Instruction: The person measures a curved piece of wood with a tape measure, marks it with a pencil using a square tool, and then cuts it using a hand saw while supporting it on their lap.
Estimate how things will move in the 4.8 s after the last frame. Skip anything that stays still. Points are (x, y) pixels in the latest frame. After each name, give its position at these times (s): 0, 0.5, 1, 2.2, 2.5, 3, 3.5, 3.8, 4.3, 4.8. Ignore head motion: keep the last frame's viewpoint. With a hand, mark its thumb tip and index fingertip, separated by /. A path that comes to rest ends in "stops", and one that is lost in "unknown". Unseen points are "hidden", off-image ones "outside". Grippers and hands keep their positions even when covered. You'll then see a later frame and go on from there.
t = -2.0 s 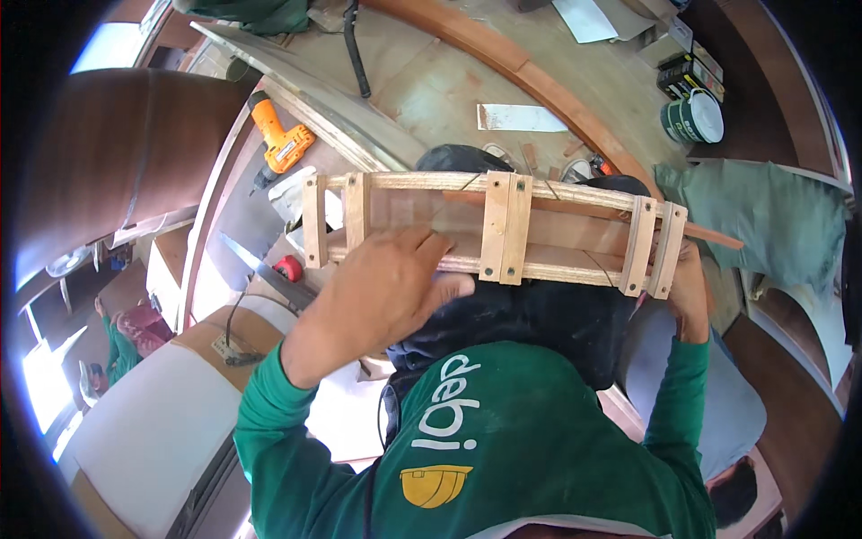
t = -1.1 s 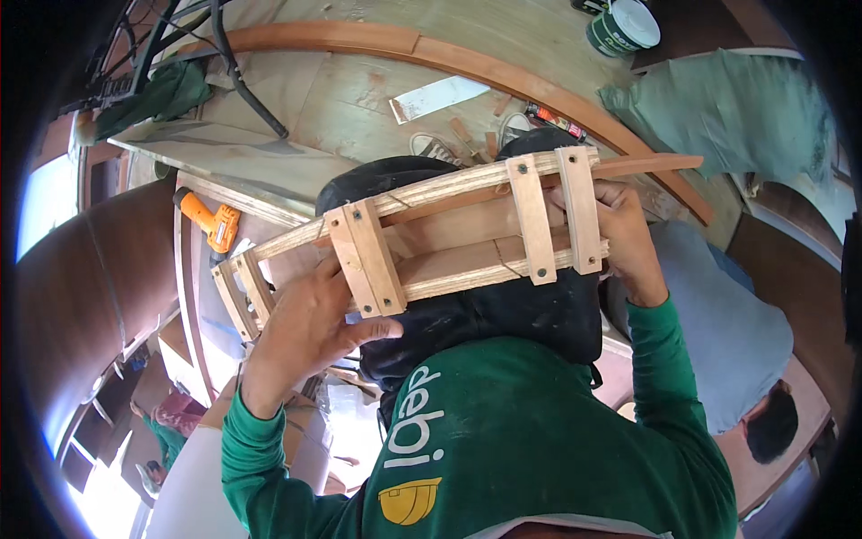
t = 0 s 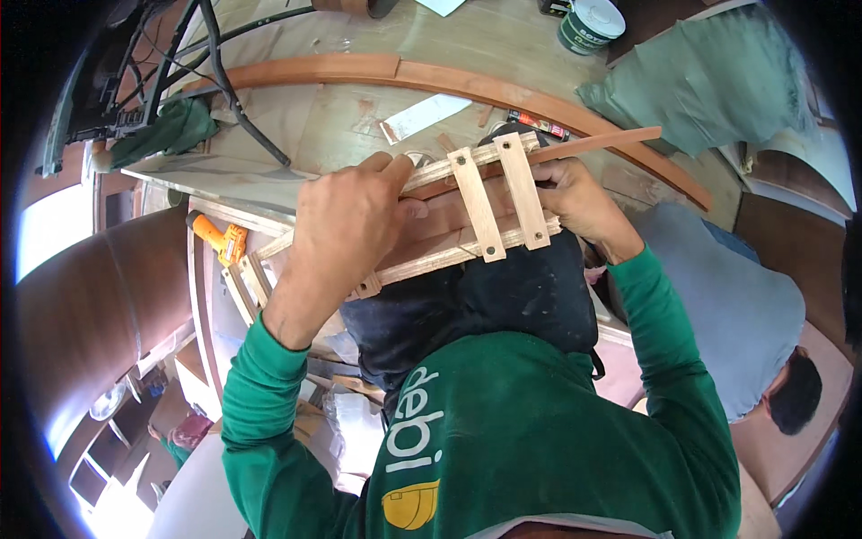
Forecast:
wooden miter box: (384, 236) (388, 246) (395, 238) (384, 251) (390, 254) (393, 252) (392, 250) (387, 250) (384, 251) (389, 236)
short reddish wood strip: (525, 158) (504, 180) (530, 170) (502, 196) (505, 201) (508, 202) (507, 202) (549, 193) (510, 193) (500, 187)
left hand: (419, 206)/(392, 184) (426, 216)/(412, 184) (421, 214)/(406, 180) (426, 218)/(425, 181) (430, 220)/(428, 184) (430, 224)/(428, 186) (430, 215)/(423, 186) (424, 219)/(421, 187) (434, 214)/(422, 184) (432, 211)/(414, 180)
right hand: (516, 194)/(505, 183) (524, 202)/(512, 195) (516, 204)/(500, 195) (517, 227)/(501, 220) (520, 231)/(503, 230) (518, 231)/(504, 234) (534, 224)/(515, 222) (512, 225)/(501, 227) (533, 221)/(529, 221) (512, 208)/(515, 200)

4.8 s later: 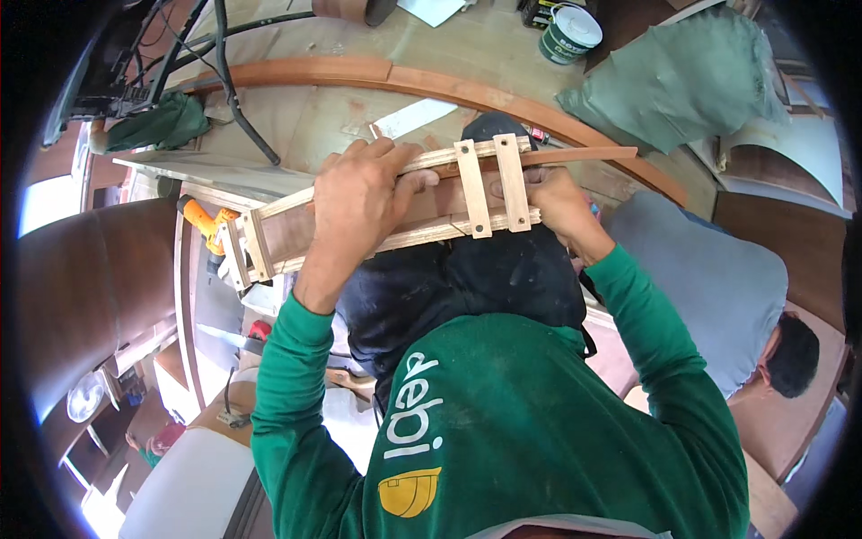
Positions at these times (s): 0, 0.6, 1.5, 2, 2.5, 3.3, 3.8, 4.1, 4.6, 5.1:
wooden miter box: (384, 209) (369, 209) (392, 193) (415, 200) (463, 158) (410, 162) (386, 177) (384, 181) (291, 198) (248, 244)
short reddish wood strip: (490, 163) (481, 164) (481, 151) (512, 153) (523, 132) (470, 136) (455, 150) (457, 149) (311, 127) (213, 194)
torn white cardboard box: hidden (234, 283) (234, 283) (234, 283) (234, 283) (234, 283) (237, 311) (212, 336) stops
left hand: (430, 177)/(413, 150) (285, 243)/(256, 209) (310, 216)/(293, 170) (279, 221)/(274, 196) (334, 190)/(328, 174) (246, 272)/(221, 272) (235, 309)/(215, 308) (270, 226)/(250, 183) (255, 254)/(244, 239) (260, 294)/(252, 295)
right hand: (500, 187)/(502, 183) (533, 186)/(529, 184) (547, 176)/(545, 166) (575, 170)/(568, 161) (566, 150)/(559, 141) (599, 145)/(574, 155) (534, 187)/(540, 157) (528, 202)/(533, 167) (400, 95)/(391, 76) (231, 152)/(219, 135)

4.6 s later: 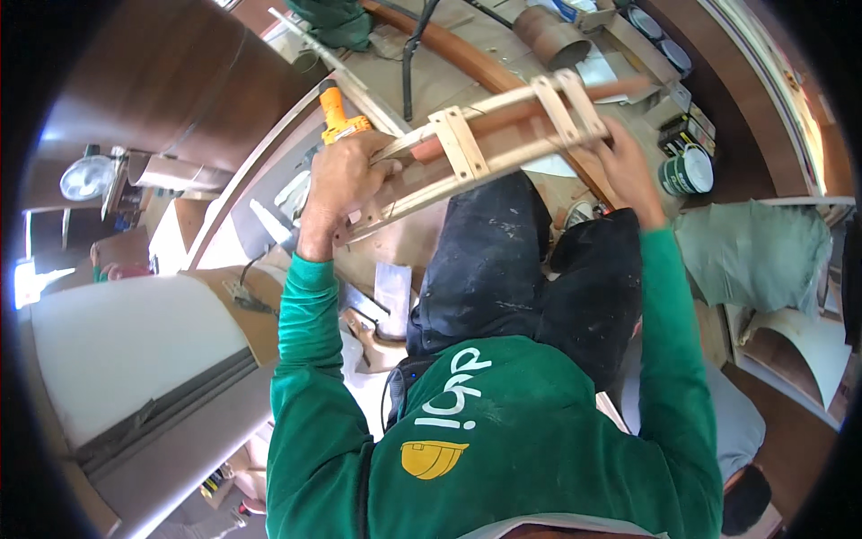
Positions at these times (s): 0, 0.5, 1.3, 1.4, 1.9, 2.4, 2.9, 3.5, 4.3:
wooden miter box: (461, 148) (370, 157) (352, 119) (343, 119) (352, 125) (344, 133) (361, 121) (345, 130) (342, 131)
short reddish wood strip: (519, 112) (375, 96) (341, 78) (336, 83) (341, 84) (326, 93) (348, 78) (331, 102) (327, 101)
orange cordless drill: (338, 121) (338, 121) (338, 121) (338, 121) (338, 121) (328, 133) (311, 163) (284, 170) (284, 178)
left hand: (396, 165)/(392, 147) (354, 205)/(339, 201) (344, 164)/(329, 162) (338, 159)/(323, 156) (347, 167)/(330, 163) (326, 112)/(322, 116) (313, 130)/(306, 137) (287, 164)/(266, 160) (367, 289)/(345, 268)
right hand: (587, 140)/(585, 122) (411, 78)/(407, 59) (366, 132)/(378, 97) (361, 131)/(374, 98) (389, 157)/(429, 119) (368, 180)/(382, 162) (387, 168)/(401, 154) (362, 174)/(378, 160) (364, 163)/(377, 156)

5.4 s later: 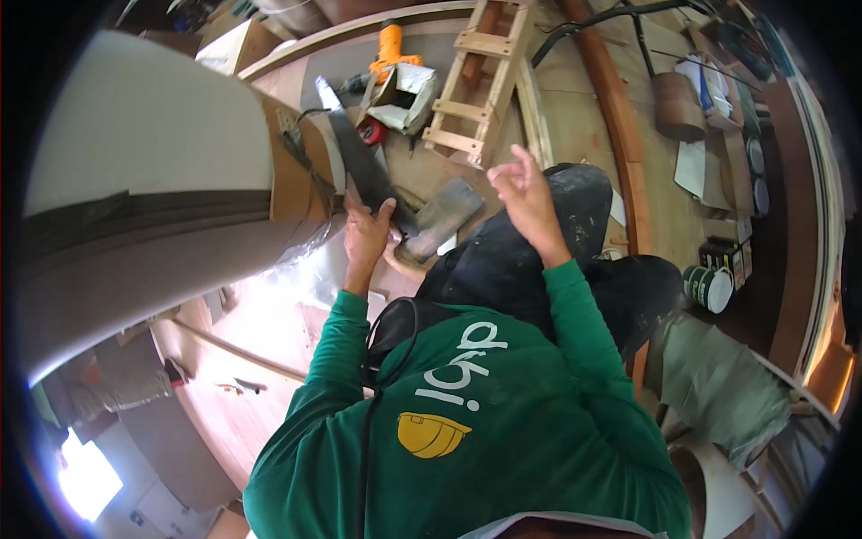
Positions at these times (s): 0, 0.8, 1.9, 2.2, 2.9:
wooden miter box: (485, 57) (485, 57) (479, 52) (498, 48) (508, 51)
short reddish wood strip: (486, 22) (486, 22) (491, 16) (510, 14) (534, 21)
hand saw with wooden handle: (366, 168) (352, 162) (615, 149) (603, 152) (591, 143)
left hand: (392, 207)/(349, 197) (364, 172)/(358, 165) (459, 84)/(443, 69) (478, 74)/(465, 61) (476, 70)/(472, 59)
right hand: (492, 171)/(514, 148) (451, 284)/(458, 225) (596, 315)/(604, 318) (594, 296)/(600, 302) (597, 284)/(600, 296)

